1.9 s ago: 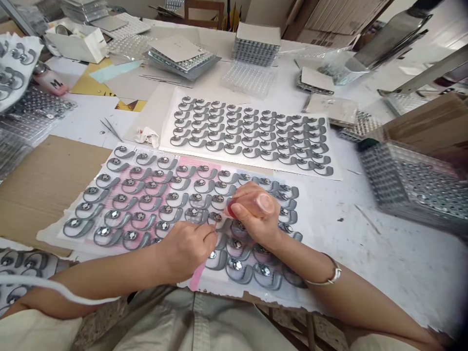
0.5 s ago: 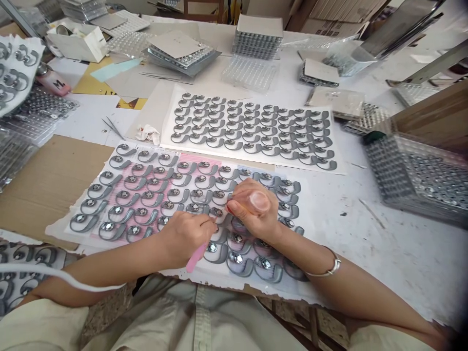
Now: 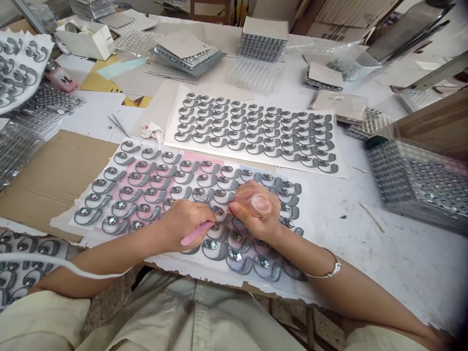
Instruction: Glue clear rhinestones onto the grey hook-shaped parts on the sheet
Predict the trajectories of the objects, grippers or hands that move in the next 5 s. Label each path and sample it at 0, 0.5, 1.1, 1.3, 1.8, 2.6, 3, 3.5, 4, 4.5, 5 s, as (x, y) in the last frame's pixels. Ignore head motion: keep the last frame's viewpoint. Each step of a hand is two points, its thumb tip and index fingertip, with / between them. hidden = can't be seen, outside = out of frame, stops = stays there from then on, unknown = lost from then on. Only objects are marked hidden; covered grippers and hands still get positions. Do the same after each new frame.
red glue squeeze bottle: (250, 205) (250, 208) (251, 208) (251, 209) (249, 210) (260, 198) (366, 178) (294, 226) (252, 225) (241, 221) (240, 222)
pink tweezers: (200, 231) (198, 223) (196, 218) (195, 215) (195, 207) (195, 202) (198, 213) (186, 259) (192, 268) (195, 275) (194, 276)
left hand: (212, 221)/(216, 224) (212, 218)/(215, 221) (211, 217)/(215, 220) (209, 216)/(214, 220) (209, 213)/(211, 215) (211, 213)/(211, 213) (208, 216)/(212, 217) (200, 241)/(209, 241) (202, 248)/(210, 245) (203, 252)/(210, 248) (204, 252)/(210, 247)
right hand: (231, 202)/(234, 209) (230, 205)/(234, 210) (231, 205)/(233, 211) (231, 207)/(233, 211) (227, 208)/(230, 210) (248, 194)/(249, 196) (380, 159)/(336, 171) (287, 217)/(278, 221) (235, 213)/(237, 225) (227, 213)/(229, 222) (224, 214)/(226, 224)

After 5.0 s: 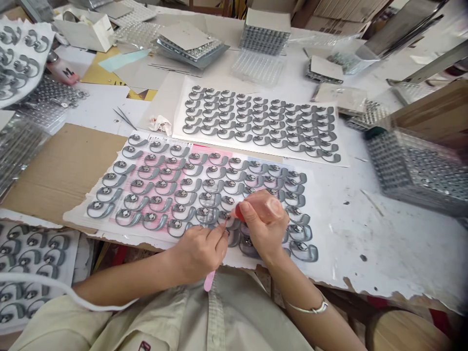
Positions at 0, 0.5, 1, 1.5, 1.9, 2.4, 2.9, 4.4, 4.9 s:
red glue squeeze bottle: (258, 208) (262, 207) (260, 207) (262, 208) (262, 210) (265, 214) (265, 217) (263, 221) (261, 221)
pink tweezers: (214, 261) (214, 262) (214, 263) (215, 263) (214, 262) (211, 254) (209, 240) (203, 220) (202, 218)
left hand: (222, 238)/(227, 234) (223, 237)/(226, 236) (224, 237)/(227, 234) (225, 238)/(227, 234) (223, 239)/(227, 234) (215, 233)/(220, 234) (217, 228)/(221, 230) (216, 221)/(220, 223) (216, 221)/(221, 224)
right hand: (242, 201)/(244, 211) (249, 200)/(249, 211) (243, 200)/(243, 211) (244, 201)/(245, 212) (245, 202)/(245, 212) (244, 204)/(246, 214) (246, 207)/(247, 218) (244, 212)/(243, 221) (239, 211)/(239, 219)

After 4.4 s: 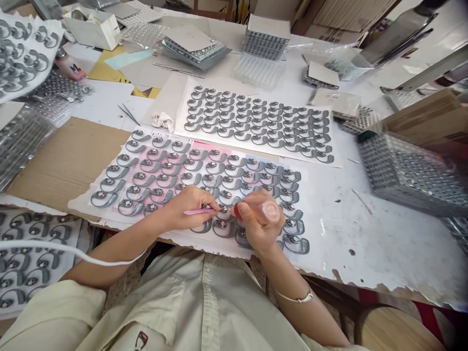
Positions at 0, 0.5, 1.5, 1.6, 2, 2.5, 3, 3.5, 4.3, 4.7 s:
red glue squeeze bottle: (258, 211) (256, 210) (282, 208) (292, 206) (308, 199) (281, 208) (254, 217) stops
pink tweezers: (202, 212) (201, 209) (200, 211) (201, 214) (194, 246) (200, 267) (207, 273) (209, 277) stops
left hand: (215, 212)/(219, 215) (215, 212)/(219, 215) (215, 213)/(219, 215) (216, 214)/(220, 216) (212, 230)/(220, 230) (209, 244)/(220, 244) (215, 248)/(218, 246) stops
right hand: (241, 203)/(240, 211) (237, 202)/(236, 209) (275, 196)/(267, 205) (294, 192)/(276, 201) (315, 185)/(300, 189) unknown

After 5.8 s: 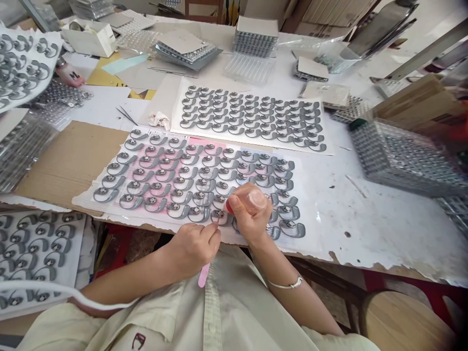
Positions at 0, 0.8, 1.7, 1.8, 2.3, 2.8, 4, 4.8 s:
red glue squeeze bottle: (246, 201) (252, 204) (252, 207) (252, 208) (253, 207) (253, 209) (249, 211) (248, 212)
pink tweezers: (207, 260) (205, 256) (201, 245) (201, 245) (196, 232) (193, 224) (192, 207) (193, 207)
left hand: (214, 234)/(218, 232) (211, 231)/(218, 231) (214, 227)/(222, 229) (214, 227)/(221, 229) (209, 223)/(217, 225) (211, 220)/(215, 222) (211, 217)/(213, 216) (212, 217)/(213, 216)
right hand: (231, 195)/(234, 204) (234, 199)/(238, 209) (233, 201)/(239, 211) (233, 202)/(238, 211) (235, 201)/(239, 210) (234, 203)/(238, 210) (229, 207)/(234, 211) (228, 209)/(233, 213)

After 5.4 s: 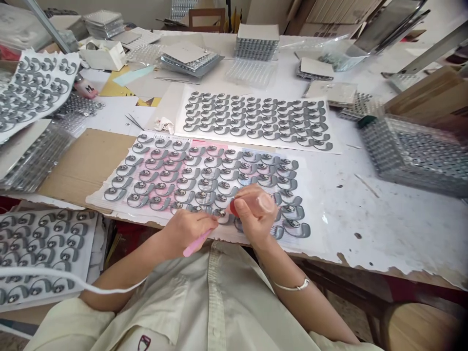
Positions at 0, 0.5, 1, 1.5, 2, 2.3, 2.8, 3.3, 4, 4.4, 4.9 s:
red glue squeeze bottle: (254, 204) (247, 203) (325, 195) (296, 198) (340, 207) (342, 209) (343, 208) (343, 209) (344, 209) (351, 205) (319, 195)
pink tweezers: (199, 240) (199, 242) (191, 234) (227, 257) (251, 189) (257, 192) (252, 194) (251, 204) (247, 193) (230, 222) (217, 245)
left hand: (208, 226)/(218, 228) (207, 225)/(216, 229) (212, 224)/(217, 225) (235, 237)/(247, 238) (247, 189)/(244, 196) (246, 196)/(241, 197) (248, 203)/(240, 201) (244, 209)/(239, 208) (251, 206)/(246, 201) (232, 221)/(245, 210) (235, 224)/(252, 218)
right hand: (237, 200)/(239, 203) (229, 199)/(233, 204) (344, 186)/(305, 183) (299, 191)/(289, 189) (369, 197)/(325, 196) (368, 199)/(327, 197) (370, 200)/(326, 199) (366, 199)/(329, 199) (368, 200)/(325, 197) (381, 197)/(325, 194) (325, 188)/(306, 187)

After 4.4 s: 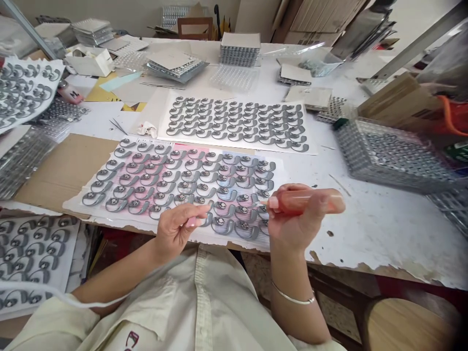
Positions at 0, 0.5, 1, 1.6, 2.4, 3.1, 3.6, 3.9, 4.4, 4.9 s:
red glue squeeze bottle: (306, 202) (280, 194) (254, 202) (240, 204) (238, 204) (239, 204) (244, 204) (242, 204) (244, 205) (247, 207)
pink tweezers: (195, 221) (183, 244) (199, 252) (203, 263) (203, 265) (204, 266) (204, 267) (204, 267) (203, 266) (201, 257)
left hand: (196, 221)/(209, 210) (204, 224)/(217, 218) (211, 238)/(218, 234) (213, 240)/(218, 237) (214, 240)/(218, 237) (214, 240)/(218, 237) (213, 240)/(218, 237) (214, 239)/(217, 237) (212, 239)/(217, 238) (206, 239)/(216, 237)
right hand: (326, 193)/(287, 192) (282, 187)/(271, 186) (247, 196)/(243, 204) (227, 199)/(230, 209) (224, 200)/(227, 208) (226, 199)/(229, 208) (229, 199)/(232, 208) (227, 199)/(230, 208) (229, 200)/(231, 211) (231, 202)/(234, 211)

